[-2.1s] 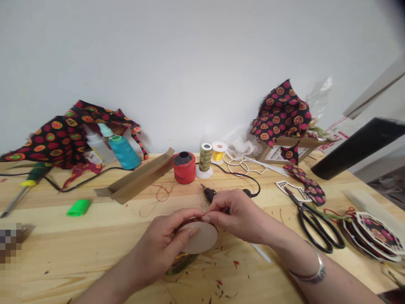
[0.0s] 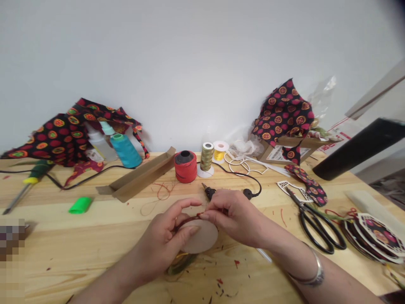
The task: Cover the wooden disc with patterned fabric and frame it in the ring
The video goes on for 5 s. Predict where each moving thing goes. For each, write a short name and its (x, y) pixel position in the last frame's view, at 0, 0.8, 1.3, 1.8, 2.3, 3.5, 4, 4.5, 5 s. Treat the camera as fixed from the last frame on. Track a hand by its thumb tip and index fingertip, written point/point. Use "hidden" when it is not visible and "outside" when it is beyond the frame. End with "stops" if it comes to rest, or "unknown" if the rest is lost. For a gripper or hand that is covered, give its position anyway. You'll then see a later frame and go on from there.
round wooden disc ornament with red cord and green tassel: (197, 236) (194, 227) (198, 223) (196, 225) (195, 225) (193, 227) (193, 228) stops
left hand: (195, 224)/(199, 205) (192, 214)/(183, 208) (193, 219)/(197, 212) (194, 218)/(201, 209) (192, 216)/(200, 203) (192, 216)/(200, 204) (194, 217)/(201, 205) (193, 217)/(202, 205) (196, 222)/(207, 210)
right hand: (203, 213)/(212, 226) (198, 214)/(201, 219) (203, 210)/(207, 215) (201, 215)/(205, 222) (199, 213)/(202, 211) (208, 204)/(198, 207) (206, 208)/(193, 211) (200, 208)/(200, 210) (204, 213)/(211, 226)

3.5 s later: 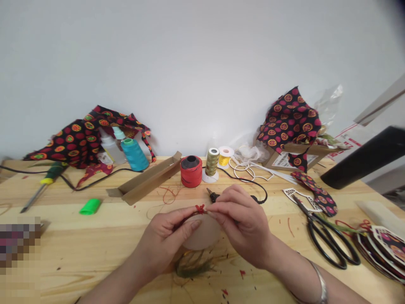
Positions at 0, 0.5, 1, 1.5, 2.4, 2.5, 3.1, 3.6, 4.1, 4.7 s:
round wooden disc ornament with red cord and green tassel: (200, 232) (199, 234) (200, 233) (200, 236) (200, 233) (201, 230) (200, 228) (204, 232) (207, 240) (205, 242)
left hand: (199, 221)/(206, 209) (200, 222)/(207, 211) (199, 222)/(208, 210) (202, 228)/(213, 215) (198, 223)/(205, 212) (197, 221)/(204, 210) (196, 216)/(203, 207) (197, 228)/(207, 213) (202, 230)/(211, 215) (203, 230)/(211, 216)
right hand: (215, 210)/(205, 212) (213, 214)/(199, 216) (206, 213)/(206, 215) (211, 219)/(217, 233) (216, 224)/(200, 222) (221, 214)/(208, 209) (208, 215)/(208, 218) (216, 206)/(207, 204) (210, 211)/(206, 214) (211, 208)/(209, 210)

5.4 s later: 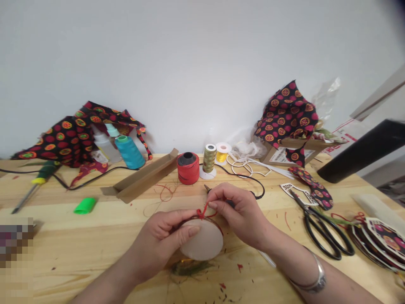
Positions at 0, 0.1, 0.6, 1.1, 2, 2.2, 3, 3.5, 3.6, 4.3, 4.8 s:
left hand: (199, 227)/(209, 214) (200, 227)/(210, 213) (199, 225)/(209, 211) (199, 228)/(207, 209) (200, 228)/(210, 216) (201, 229)/(210, 221) (197, 225)/(205, 207) (197, 225)/(205, 213) (198, 225)/(205, 214) (199, 226)/(210, 215) (202, 230)/(218, 220)
right hand: (212, 201)/(208, 208) (212, 201)/(209, 208) (212, 201)/(209, 207) (209, 205)/(204, 209) (214, 198)/(213, 206) (218, 190)/(218, 197) (210, 208)/(209, 213) (213, 213)/(209, 217) (213, 215)/(209, 216) (207, 218)/(208, 218) (212, 223)/(205, 216)

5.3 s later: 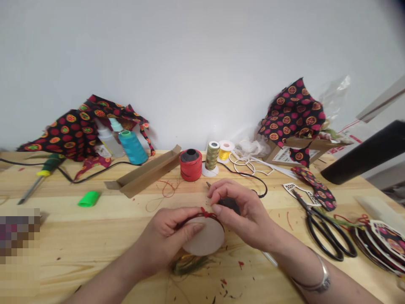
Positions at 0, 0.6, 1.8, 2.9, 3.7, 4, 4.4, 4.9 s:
round wooden disc ornament with red cord and green tassel: (202, 235) (201, 233) (199, 229) (195, 225) stops
black hot glue gun: (228, 205) (228, 205) (228, 205) (252, 180) (246, 202) stops
left hand: (204, 223)/(216, 209) (201, 221)/(210, 205) (199, 214)/(207, 208) (196, 210)/(206, 208) (194, 210)/(203, 202) (195, 210)/(204, 201) stops
right hand: (217, 207)/(213, 210) (224, 216)/(204, 214) (259, 201)/(245, 198) (239, 190)/(242, 190) (246, 217)/(241, 220) (243, 215)/(241, 220) (240, 218)/(241, 221) (236, 218)/(246, 221)

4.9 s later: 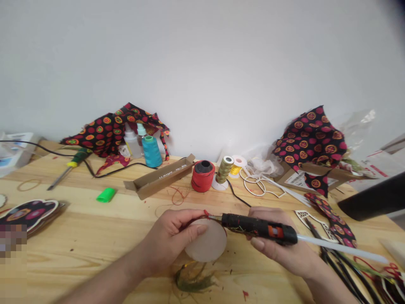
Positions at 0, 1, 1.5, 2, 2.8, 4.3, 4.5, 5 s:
black hot glue gun: (258, 227) (258, 229) (258, 229) (256, 237) (263, 228) (258, 234) stops
right hand: (249, 241)/(258, 246) (249, 239)/(260, 245) (248, 239)/(258, 245) (244, 247)/(255, 252) (259, 243)/(253, 246) (248, 243)/(259, 248) stops

